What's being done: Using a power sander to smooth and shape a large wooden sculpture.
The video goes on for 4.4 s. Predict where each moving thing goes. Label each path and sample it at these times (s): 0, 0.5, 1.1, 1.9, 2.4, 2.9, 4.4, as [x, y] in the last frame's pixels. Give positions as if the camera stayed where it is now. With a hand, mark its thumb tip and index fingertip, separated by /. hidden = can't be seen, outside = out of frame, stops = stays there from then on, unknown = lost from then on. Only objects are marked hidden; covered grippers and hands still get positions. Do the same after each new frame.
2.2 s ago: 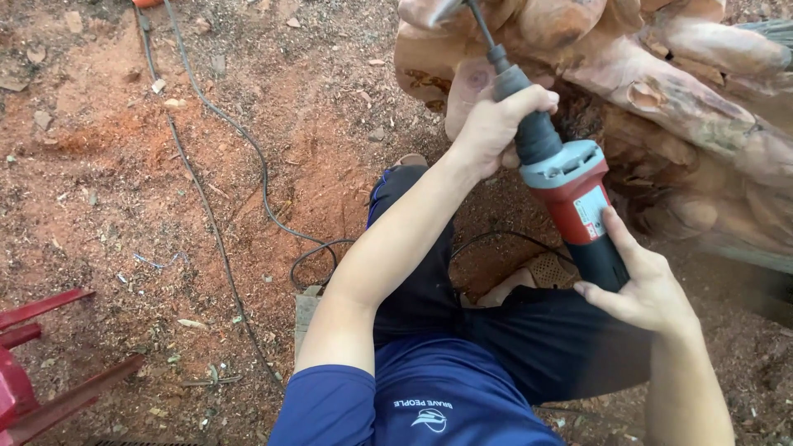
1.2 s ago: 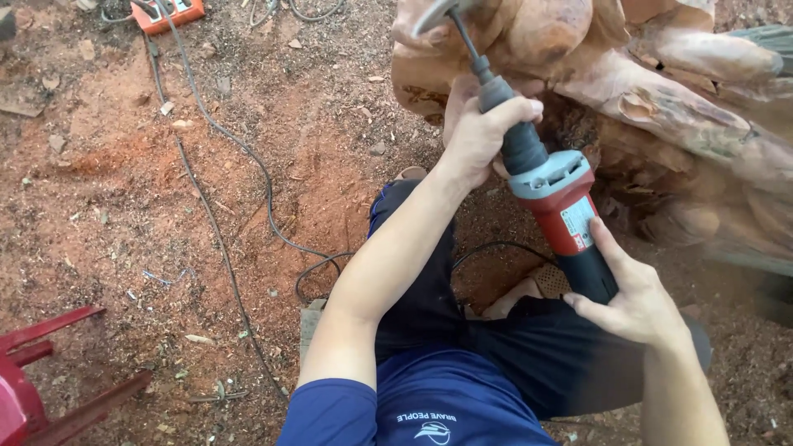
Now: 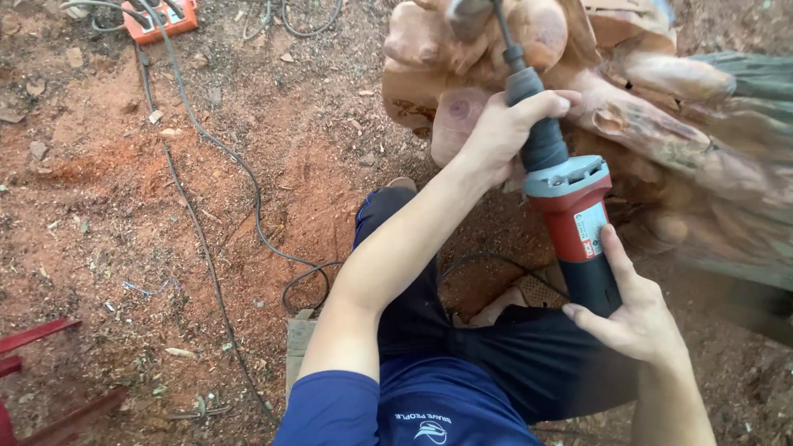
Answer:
red and black power sander: [566, 185] [563, 199] [560, 198] [570, 208] [563, 206] [556, 201] [552, 205]
left hand: [562, 108]/[577, 100] [538, 135]/[549, 123] [524, 137]/[525, 137] [540, 144]/[537, 147] [531, 143]/[533, 140] [530, 146]/[523, 149] [521, 150]/[524, 154]
right hand: [574, 312]/[610, 228] [609, 322]/[615, 231] [616, 318]/[614, 225] [613, 329]/[621, 242] [612, 324]/[613, 237] [605, 309]/[604, 229] [594, 299]/[599, 231]

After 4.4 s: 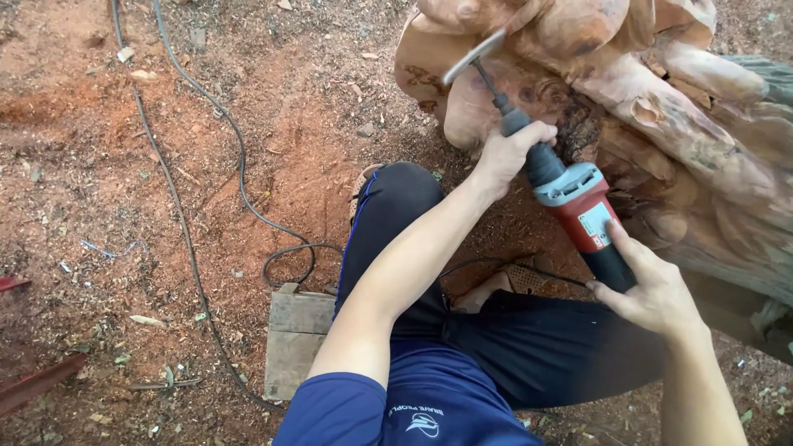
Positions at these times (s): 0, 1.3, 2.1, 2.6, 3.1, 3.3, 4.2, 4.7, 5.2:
red and black power sander: [570, 191] [568, 183] [563, 183] [560, 173] [567, 169] [570, 168] [550, 163] stops
left hand: [549, 129]/[550, 135] [548, 120]/[548, 128] [541, 122]/[539, 125] [537, 115]/[538, 118] [550, 108]/[549, 111] [555, 109]/[552, 114] [521, 108]/[492, 92] [521, 108]/[514, 101] [520, 102]/[524, 107]
right hand: [598, 288]/[612, 221] [591, 284]/[611, 212] [592, 284]/[605, 210] [596, 278]/[606, 199] [596, 266]/[609, 194] [597, 264]/[610, 194] [601, 265]/[593, 188] [604, 272]/[598, 194] [594, 274]/[595, 193]

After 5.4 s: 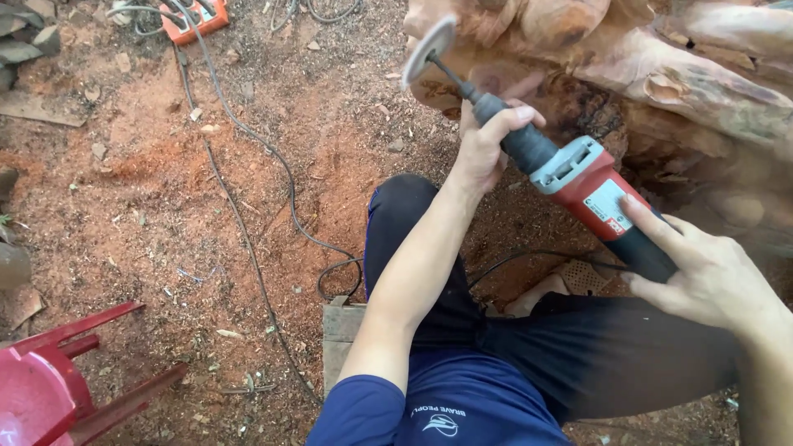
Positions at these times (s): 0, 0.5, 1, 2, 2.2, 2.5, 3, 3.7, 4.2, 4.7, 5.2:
red and black power sander: [571, 170] [563, 168] [534, 158] [460, 161] [460, 159] [464, 163] [479, 147] [406, 114] [404, 103] [429, 128] [466, 130]
left hand: [524, 112]/[500, 80] [517, 108]/[505, 98] [513, 79]/[504, 80] [470, 92]/[456, 87] [469, 90]/[454, 90] [473, 91]/[458, 88] [497, 64]/[497, 60] [433, 30]/[412, 39] [419, 16]/[418, 30] [450, 39]/[438, 35] [472, 39]/outside
right hand: [632, 284]/[627, 197] [627, 284]/[624, 195] [559, 274]/[582, 190] [456, 247]/[495, 185] [459, 246]/[497, 182] [464, 246]/[500, 184] [467, 242]/[511, 179] [374, 205]/[429, 151] [380, 196]/[431, 138] [403, 222]/[458, 162] [456, 237]/[501, 164]

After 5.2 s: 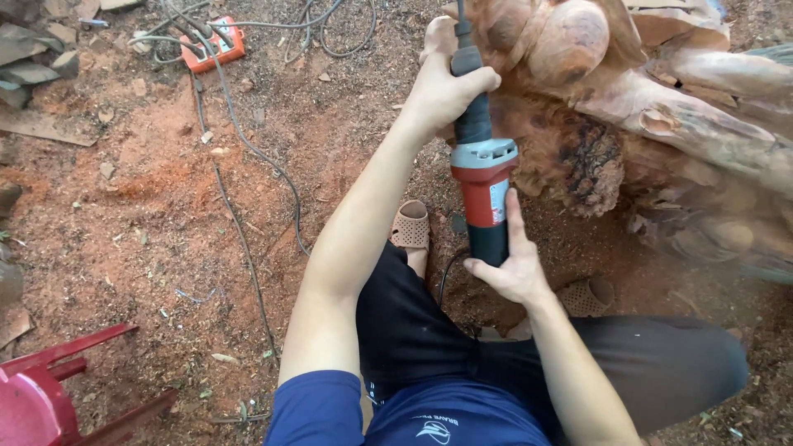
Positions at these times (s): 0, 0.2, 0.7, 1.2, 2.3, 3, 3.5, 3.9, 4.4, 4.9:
red and black power sander: [483, 160] [496, 161] [495, 168] [492, 164] [611, 143] [607, 163] [601, 165] [630, 190] [627, 212] [650, 219]
left hand: [493, 78]/[468, 40] [498, 79]/[474, 60] [512, 90]/[497, 94] [503, 78]/[488, 83] [579, 52]/[571, 64] [577, 71]/[588, 72] [613, 61]/[599, 80] [608, 97]/[603, 94] [598, 121]/[598, 128] [614, 129]/[627, 109]
right hand: [471, 262]/[514, 191] [492, 266]/[531, 189] [477, 272]/[531, 196] [480, 264]/[530, 194] [666, 300]/[678, 164] [639, 314]/[666, 191] [597, 306]/[647, 201] [651, 339]/[681, 226] [645, 355]/[678, 249] [689, 372]/[709, 255]

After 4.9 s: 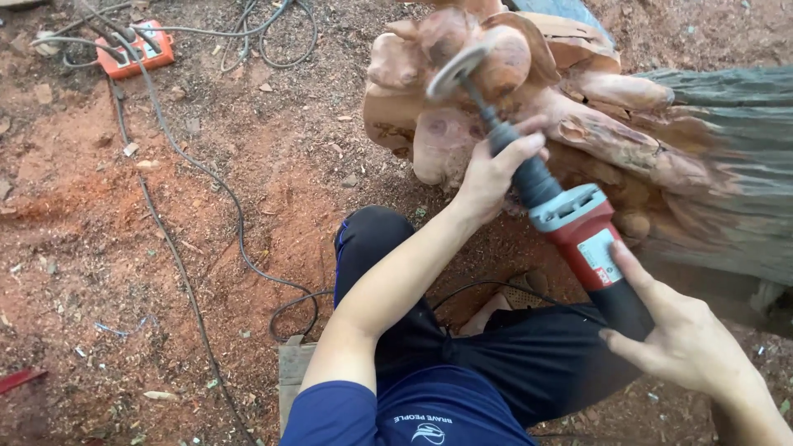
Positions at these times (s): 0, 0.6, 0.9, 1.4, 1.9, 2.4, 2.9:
red and black power sander: [570, 214] [563, 227] [571, 226] [577, 218] [582, 187] [543, 200] [528, 201]
left hand: [537, 139]/[545, 122] [526, 159]/[540, 170] [538, 155]/[550, 161] [546, 154]/[549, 162] [564, 112]/[578, 98] [549, 119]/[534, 125] [542, 122]/[526, 113]
right hand: [608, 341]/[615, 241] [603, 354]/[608, 256] [606, 353]/[618, 258] [610, 346]/[624, 252] [597, 317]/[629, 221] [538, 318]/[579, 232] [516, 316]/[555, 232]

